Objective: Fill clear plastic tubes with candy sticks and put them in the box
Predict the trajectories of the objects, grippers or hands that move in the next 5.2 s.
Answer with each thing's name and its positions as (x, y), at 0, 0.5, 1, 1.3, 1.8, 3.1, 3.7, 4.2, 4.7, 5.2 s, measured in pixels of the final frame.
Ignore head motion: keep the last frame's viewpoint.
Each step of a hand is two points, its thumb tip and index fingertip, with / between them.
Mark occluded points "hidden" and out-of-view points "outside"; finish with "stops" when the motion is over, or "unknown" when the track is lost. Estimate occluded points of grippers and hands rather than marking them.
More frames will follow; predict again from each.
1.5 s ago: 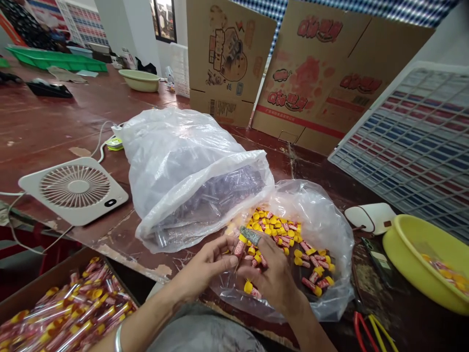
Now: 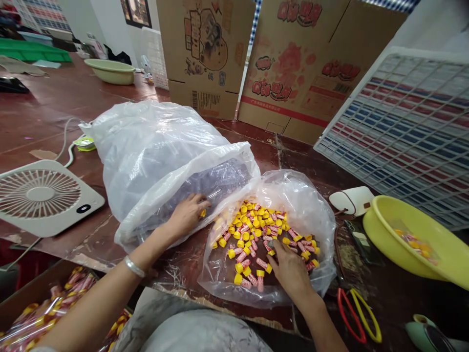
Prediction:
pink candy stick with yellow cap: (202, 213) (212, 256) (214, 250) (209, 249) (202, 247) (203, 210) (197, 252) (90, 301) hidden hidden
pink candy stick with yellow cap: hidden (235, 255) (227, 248) (222, 247) (216, 245) (208, 206) (208, 244) (105, 282) hidden hidden
pink candy stick with yellow cap: hidden hidden hidden hidden (255, 250) (212, 211) (217, 247) (118, 282) hidden hidden
pink candy stick with yellow cap: hidden hidden hidden hidden hidden (259, 256) (228, 252) (134, 278) hidden hidden
left hand: (202, 212)/(212, 209) (235, 264)/(235, 259) (237, 256)/(238, 252) (197, 203)/(201, 201) (221, 258)/(221, 255) (205, 214)/(206, 210) (228, 265)/(230, 249) (130, 296)/(122, 286) (39, 283)/(27, 284) (190, 206)/(197, 205)
right hand: (274, 255)/(271, 249) (243, 256)/(245, 260) (220, 280)/(233, 242) (272, 255)/(275, 257) (260, 254)/(267, 247) (258, 258)/(259, 259) (221, 283)/(231, 246) unknown

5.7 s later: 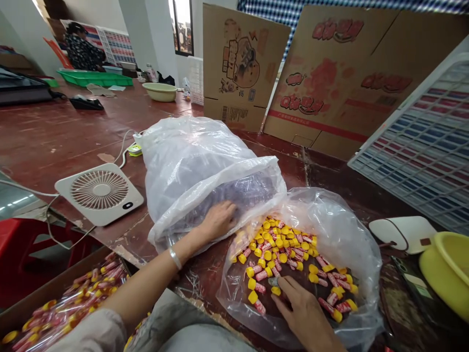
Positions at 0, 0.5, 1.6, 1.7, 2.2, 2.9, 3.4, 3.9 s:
pink candy stick with yellow cap: (276, 290) (251, 261) hidden hidden hidden (235, 266) (240, 262) hidden
left hand: (234, 218)/(237, 213) (252, 288)/(251, 274) (232, 213)/(234, 213) (227, 210)/(229, 209) (233, 207)/(241, 205) (262, 294)/(253, 279) (262, 281)/(263, 267) (233, 219)/(237, 222)
right hand: (279, 290)/(274, 293) (259, 261)/(258, 253) (259, 305)/(260, 297) (258, 309)/(261, 295) unknown

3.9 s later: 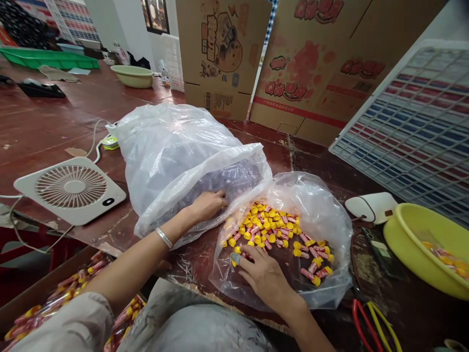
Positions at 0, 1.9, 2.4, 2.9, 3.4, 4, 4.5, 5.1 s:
pink candy stick with yellow cap: hidden hidden (255, 251) (232, 246) (215, 224) (193, 205) (200, 239) (212, 246)
pink candy stick with yellow cap: hidden hidden hidden hidden hidden hidden (246, 240) (225, 248)
left hand: (222, 208)/(226, 211) (149, 271)/(149, 276) (205, 217)/(210, 214) (238, 258)/(238, 252) (216, 228)/(219, 228) (194, 205)/(200, 202) (217, 251)/(214, 244) (228, 256)/(227, 261)
right hand: (245, 270)/(238, 265) (253, 255)/(256, 252) (256, 251)/(253, 249) (234, 254)/(231, 241) (234, 264)/(247, 232) (265, 255)/(266, 258) (248, 249)/(246, 251) (218, 278)/(224, 245)

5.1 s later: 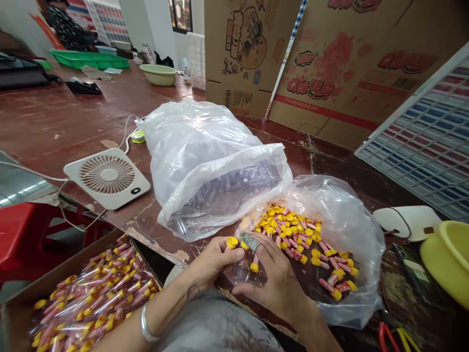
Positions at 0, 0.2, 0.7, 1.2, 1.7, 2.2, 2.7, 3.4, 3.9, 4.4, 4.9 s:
pink candy stick with yellow cap: (232, 242) (233, 250) (228, 252) (223, 255) (228, 256) hidden hidden hidden hidden hidden hidden
pink candy stick with yellow cap: (244, 245) (241, 255) (237, 256) (233, 257) (239, 256) hidden hidden hidden hidden hidden hidden
pink candy stick with yellow cap: hidden hidden hidden (274, 254) (249, 260) hidden hidden hidden hidden hidden hidden
clear plastic tube: hidden hidden hidden hidden hidden hidden hidden (230, 257) (237, 269) hidden hidden
pink candy stick with yellow cap: hidden hidden hidden hidden hidden hidden (284, 251) (249, 245) (244, 253) (215, 242) (192, 222)
left hand: (249, 254)/(245, 259) (253, 268)/(253, 262) (178, 222)/(182, 227) (245, 273)/(240, 268) (254, 268)/(250, 270) unknown
right hand: (236, 274)/(243, 243) (229, 277)/(240, 254) (299, 256)/(299, 256) (274, 254)/(276, 248) (236, 284)/(252, 254) (284, 252)/(287, 247) (285, 251)/(283, 249) (254, 250)/(255, 241) (229, 285)/(246, 252) (239, 270)/(253, 243) (259, 256)/(260, 259)

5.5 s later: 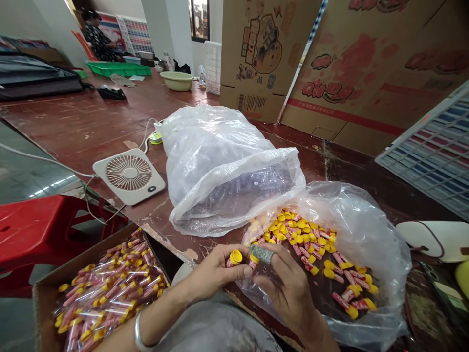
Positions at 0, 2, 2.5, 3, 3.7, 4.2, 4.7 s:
pink candy stick with yellow cap: (234, 258) (196, 283) (148, 305) hidden hidden hidden hidden
pink candy stick with yellow cap: (253, 261) (207, 274) (157, 294) hidden hidden hidden hidden
pink candy stick with yellow cap: hidden (218, 272) (164, 297) hidden hidden hidden hidden
pink candy stick with yellow cap: hidden hidden hidden hidden (273, 249) (255, 240) (235, 234)
left hand: (257, 272)/(256, 269) (212, 283)/(225, 277) (158, 314)/(162, 306) (151, 279)/(156, 278) (222, 195)/(225, 197) (259, 243)/(254, 239) (251, 242)/(246, 234)

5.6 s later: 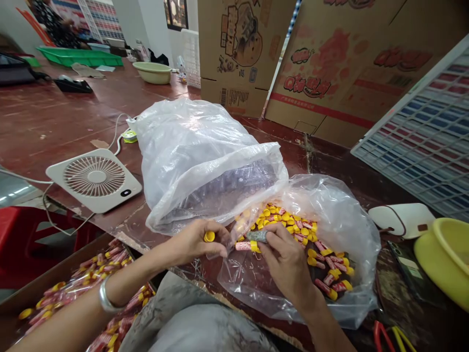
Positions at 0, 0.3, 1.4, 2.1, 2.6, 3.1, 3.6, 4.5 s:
pink candy stick with yellow cap: (210, 237) (217, 249) hidden (216, 252) (212, 258) (60, 276) hidden hidden
pink candy stick with yellow cap: (247, 246) (237, 254) hidden (227, 251) (222, 257) hidden hidden hidden
pink candy stick with yellow cap: hidden hidden hidden (244, 254) (232, 269) hidden hidden hidden
left hand: (229, 251)/(226, 246) (244, 262)/(235, 262) (189, 199)/(186, 194) (240, 269)/(237, 259) (240, 271)/(239, 268) (91, 268)/(89, 264) (152, 239)/(153, 246) (233, 265)/(236, 256)
right hand: (263, 240)/(260, 248) (239, 262)/(238, 255) (267, 253)/(267, 251) (257, 254)/(255, 252) (219, 289)/(229, 258) unknown

